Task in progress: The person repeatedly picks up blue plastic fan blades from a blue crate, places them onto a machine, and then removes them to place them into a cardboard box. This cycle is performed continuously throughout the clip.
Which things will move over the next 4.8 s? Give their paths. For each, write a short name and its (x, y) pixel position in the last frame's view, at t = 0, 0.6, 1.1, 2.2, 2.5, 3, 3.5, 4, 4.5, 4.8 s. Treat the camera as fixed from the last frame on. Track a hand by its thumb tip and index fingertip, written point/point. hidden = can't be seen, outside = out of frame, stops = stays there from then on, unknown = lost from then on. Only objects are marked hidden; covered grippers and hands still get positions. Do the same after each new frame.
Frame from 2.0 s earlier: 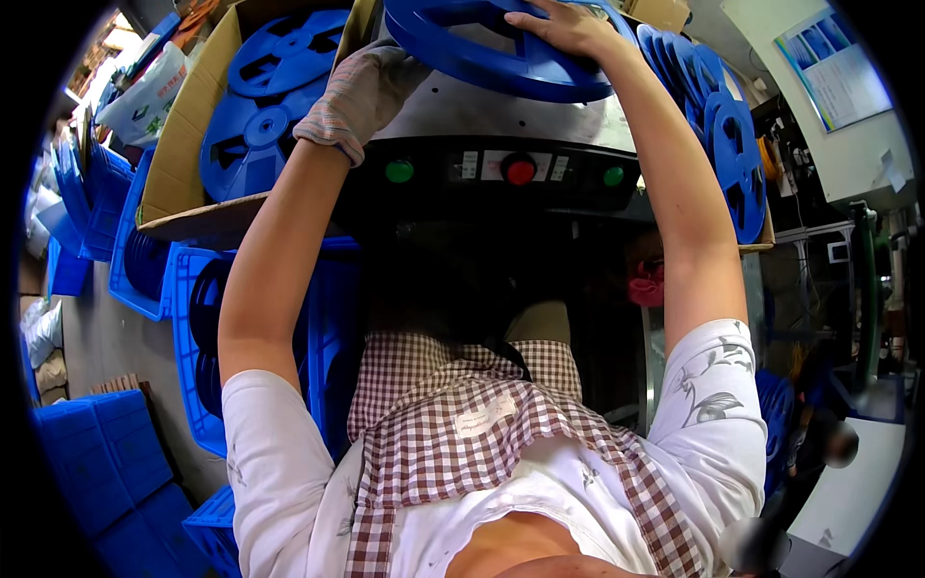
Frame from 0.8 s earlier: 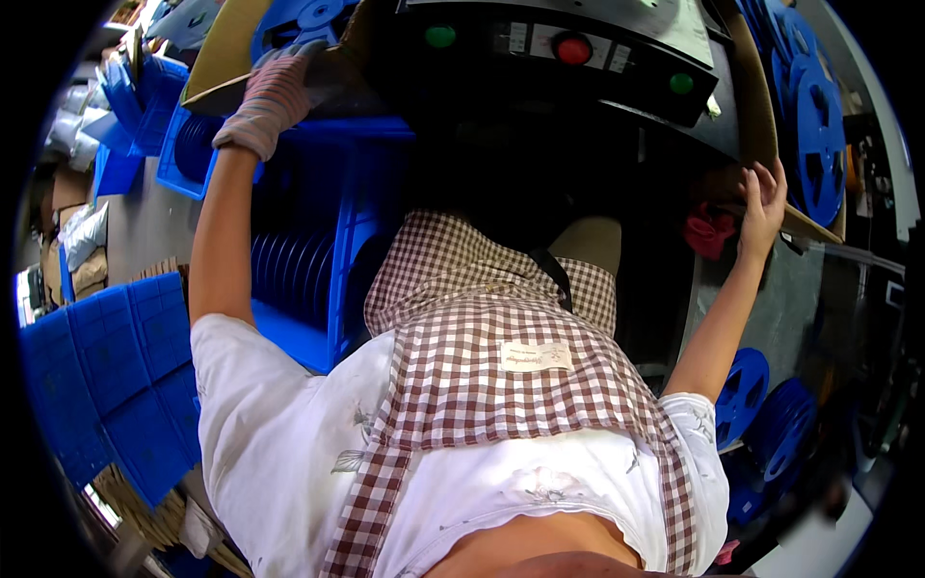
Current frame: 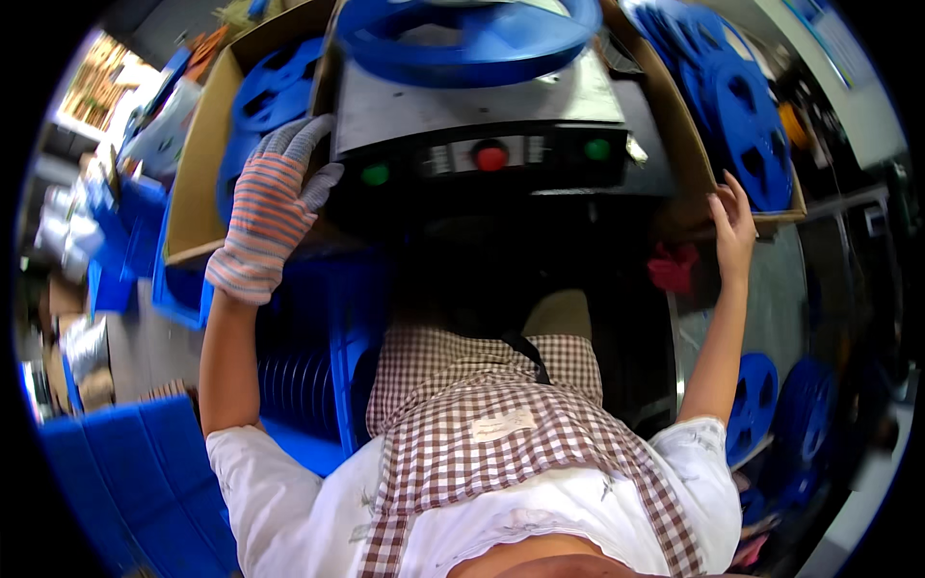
blue plastic reel: (465, 35) outside (135, 363) (245, 312) (257, 307) (292, 322) stops
blue three-spoke reel half: (752, 137) (743, 116) (825, 211) (731, 104) (695, 110) (575, 226) (543, 299) (677, 283) (735, 294) (759, 299)
blue three-spoke reel half: (282, 84) (282, 84) (282, 84) (282, 84) (282, 84) (282, 84) (282, 84) (282, 84) (286, 94) (277, 103)
left hand: (320, 172)/(319, 129) (351, 36)/(390, 6) (102, 387)/(91, 359) (213, 329)/(204, 309) (224, 310)/(209, 299) (294, 326)/(383, 266) (524, 359)/(511, 265) (263, 125)/(252, 95) (305, 81)/(272, 79) (274, 97)/(235, 108)
right hand: (714, 197)/(724, 173) (745, 141)/(753, 140) (851, 310)/(835, 295) (863, 288)/(832, 263) (849, 299)/(814, 280) (691, 338)/(695, 302) (578, 350)/(589, 288) (709, 344)/(646, 297) (730, 335)/(704, 300) (732, 334)/(697, 289)

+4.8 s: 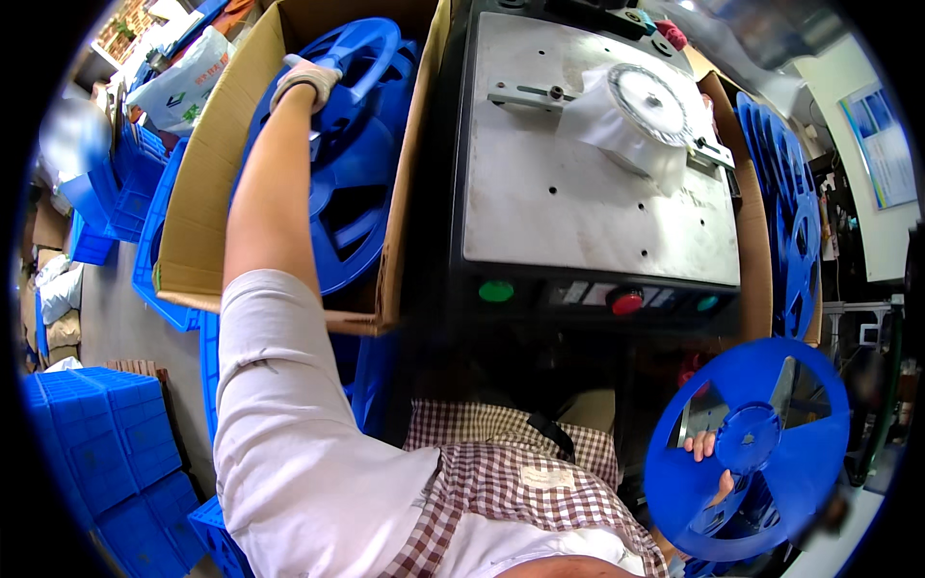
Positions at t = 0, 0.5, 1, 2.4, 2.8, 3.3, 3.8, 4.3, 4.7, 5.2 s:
blue three-spoke reel half: (749, 441) (691, 330) (670, 406) (637, 392) (604, 381) (730, 157) (747, 72) (772, 83) stops
blue three-spoke reel half: (335, 79) (494, 378) (658, 427) (544, 405) (524, 390) (711, 197) (737, 108) (759, 108) stops
left hand: (333, 70)/(281, 63) (447, 438)/(437, 276) (601, 479)/(702, 490) (615, 498)/(610, 413) (599, 457)/(591, 396) (652, 298)/(743, 213) (747, 117)/(727, 91) (545, 325)/(531, 251) (528, 329)/(497, 272) (465, 464)/(457, 444)
right hand: (726, 462)/(709, 423) (638, 429)/(580, 384) (692, 471)/(652, 430) (638, 475)/(672, 407) (626, 505)/(668, 422) (834, 244)/(843, 147) unknown

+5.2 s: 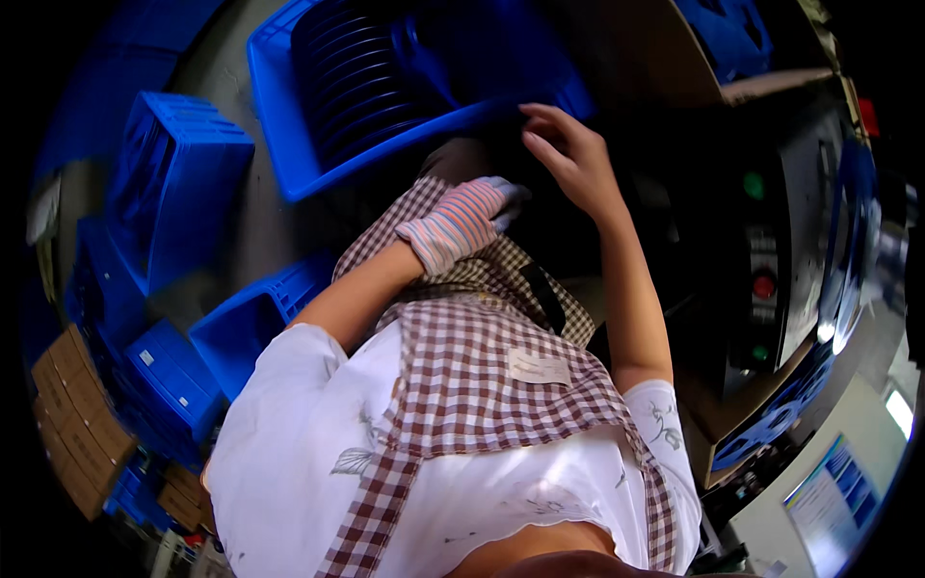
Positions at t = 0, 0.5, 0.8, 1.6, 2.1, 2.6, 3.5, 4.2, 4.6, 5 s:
blue plastic reel: (441, 51) (488, 48) outside outside outside outside outside hidden hidden hidden
blue three-spoke reel half: (850, 238) (850, 238) (850, 238) (850, 238) (850, 238) (850, 238) (788, 42) outside outside outside
blue three-spoke reel half: (838, 238) (838, 238) (838, 238) (838, 238) (838, 238) (838, 238) (772, 68) outside outside outside
left hand: (513, 214)/(527, 193) (572, 194)/(576, 179) (570, 161)/(576, 148) (574, 166)/(577, 152) (571, 162)/(573, 150) (530, 155)/(534, 144) (523, 166)/(523, 152) (546, 162)/(546, 147) (544, 160)/(544, 147) (540, 152)/(541, 141)
right hand: (528, 136)/(526, 108) (476, 63)/(481, 44) outside outside outside (753, 208)/(769, 172) unknown

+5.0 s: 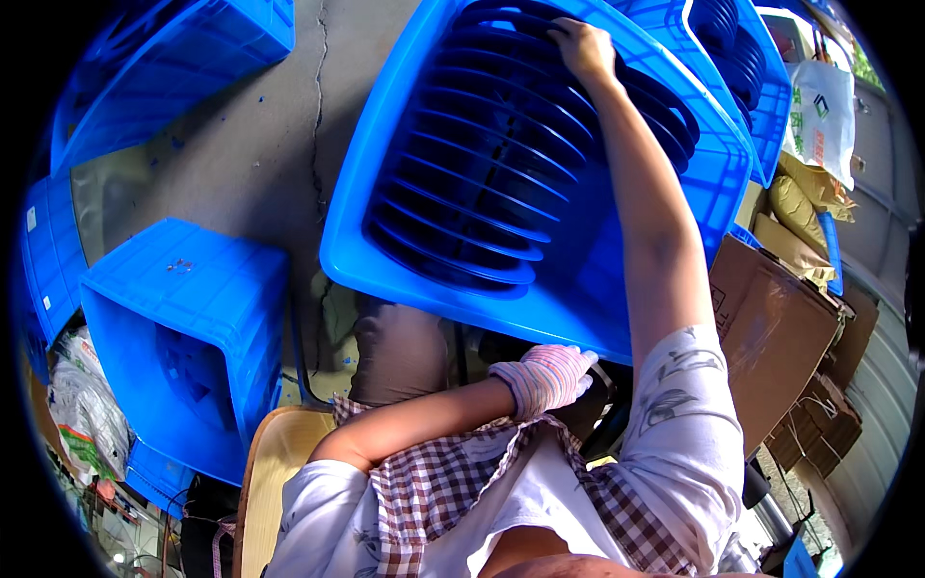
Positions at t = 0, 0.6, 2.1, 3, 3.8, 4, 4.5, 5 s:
blue plastic reel: (448, 260) (448, 260) (448, 260) (448, 260) (448, 260) (448, 260) (440, 238) (456, 250)
left hand: (586, 379)/(585, 361) (587, 383)/(590, 359) (597, 371)/(590, 356) (587, 385)/(589, 363) (590, 394)/(594, 375) (588, 402)/(589, 391) (580, 411)/(578, 406) (574, 408)/(574, 399)
right hand: (553, 30)/(555, 21) (579, 48)/(589, 24) outside (616, 80)/(629, 64) (622, 93)/(625, 85) (543, 232)/(540, 217) (499, 242)/(500, 227) (525, 276)/(520, 261)

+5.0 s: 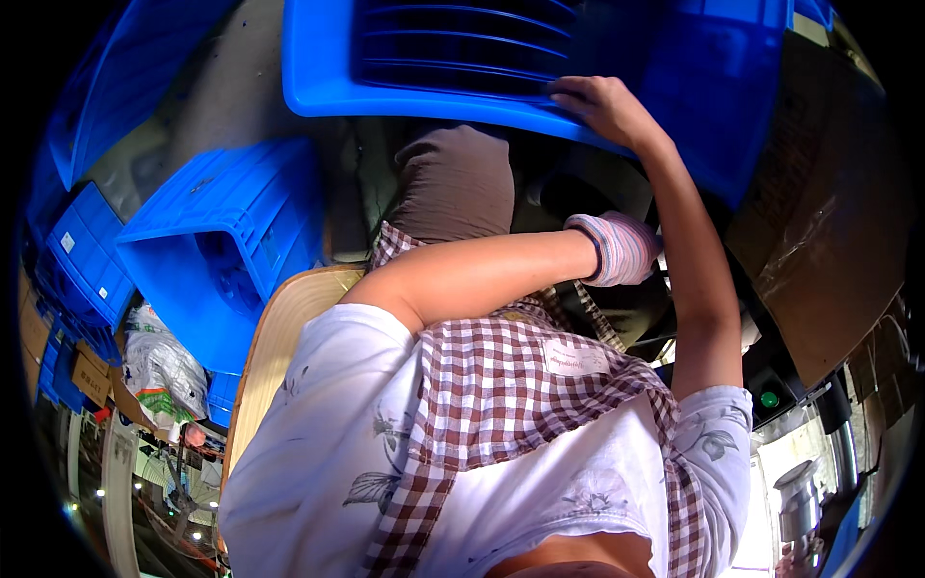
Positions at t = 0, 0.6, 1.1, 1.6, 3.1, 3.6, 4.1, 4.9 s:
blue plastic reel: (460, 75) (448, 78) (725, 111) (738, 99) (684, 163) (640, 178) (604, 166) (753, 194)
left hand: (642, 263)/(643, 254) (633, 256)/(635, 249) (606, 249)/(617, 226) (564, 64)/(538, 23) (519, 12)/(565, 41) (542, 135)/(547, 146) (488, 115)/(509, 130) (536, 134)/(548, 125)
right hand: (554, 96)/(549, 84) (528, 150)/(536, 91) (837, 225)/(829, 196) (816, 212)/(804, 176) (748, 225)/(745, 209) (675, 236)/(664, 233) (642, 233)/(640, 235) (819, 237)/(822, 215)

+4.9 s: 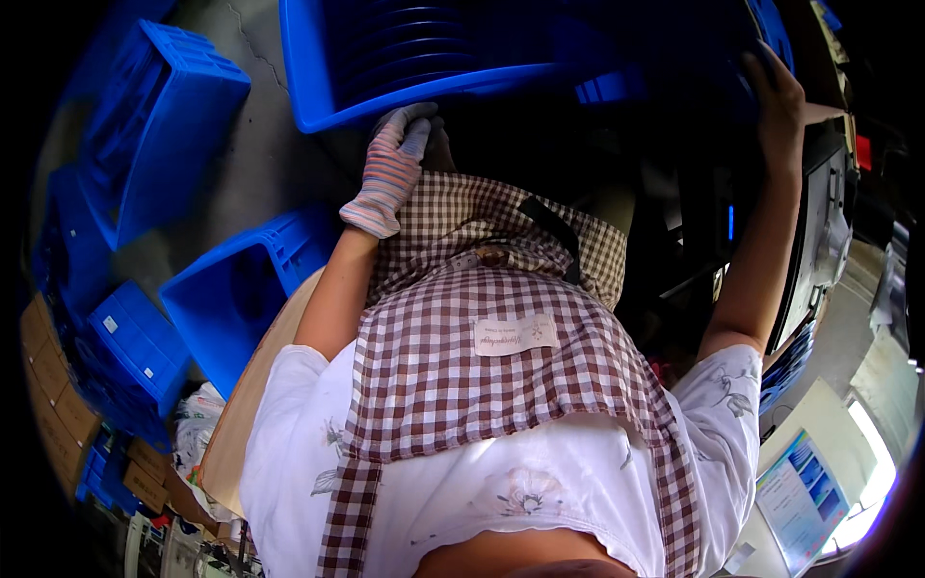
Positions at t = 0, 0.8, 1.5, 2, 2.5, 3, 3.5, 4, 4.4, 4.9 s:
blue plastic reel: (629, 43) (446, 48) (434, 40) (432, 41) hidden hidden hidden hidden hidden hidden
blue reel half with hub: hidden hidden hidden hidden (678, 364) (695, 306) (691, 280) (733, 305) (712, 255) (702, 234)
left hand: (427, 121)/(436, 108) (460, 142)/(469, 128) (462, 147)/(477, 132) (455, 121)/(471, 111) (350, 101)/(357, 87) (419, 106)/(428, 100) (422, 103)/(430, 98) (678, 181)/(676, 162) (621, 148)/(618, 143) (595, 144)/(591, 144)
right hand: (743, 58)/(731, 36) (571, 32)/(557, 21) (565, 26)/(549, 9) (575, 40)/(576, 11) (594, 220)/(593, 208) (701, 303)/(703, 324) (685, 271)/(694, 295) (701, 331)/(695, 326) (682, 282)/(670, 288) (681, 263)/(670, 259)

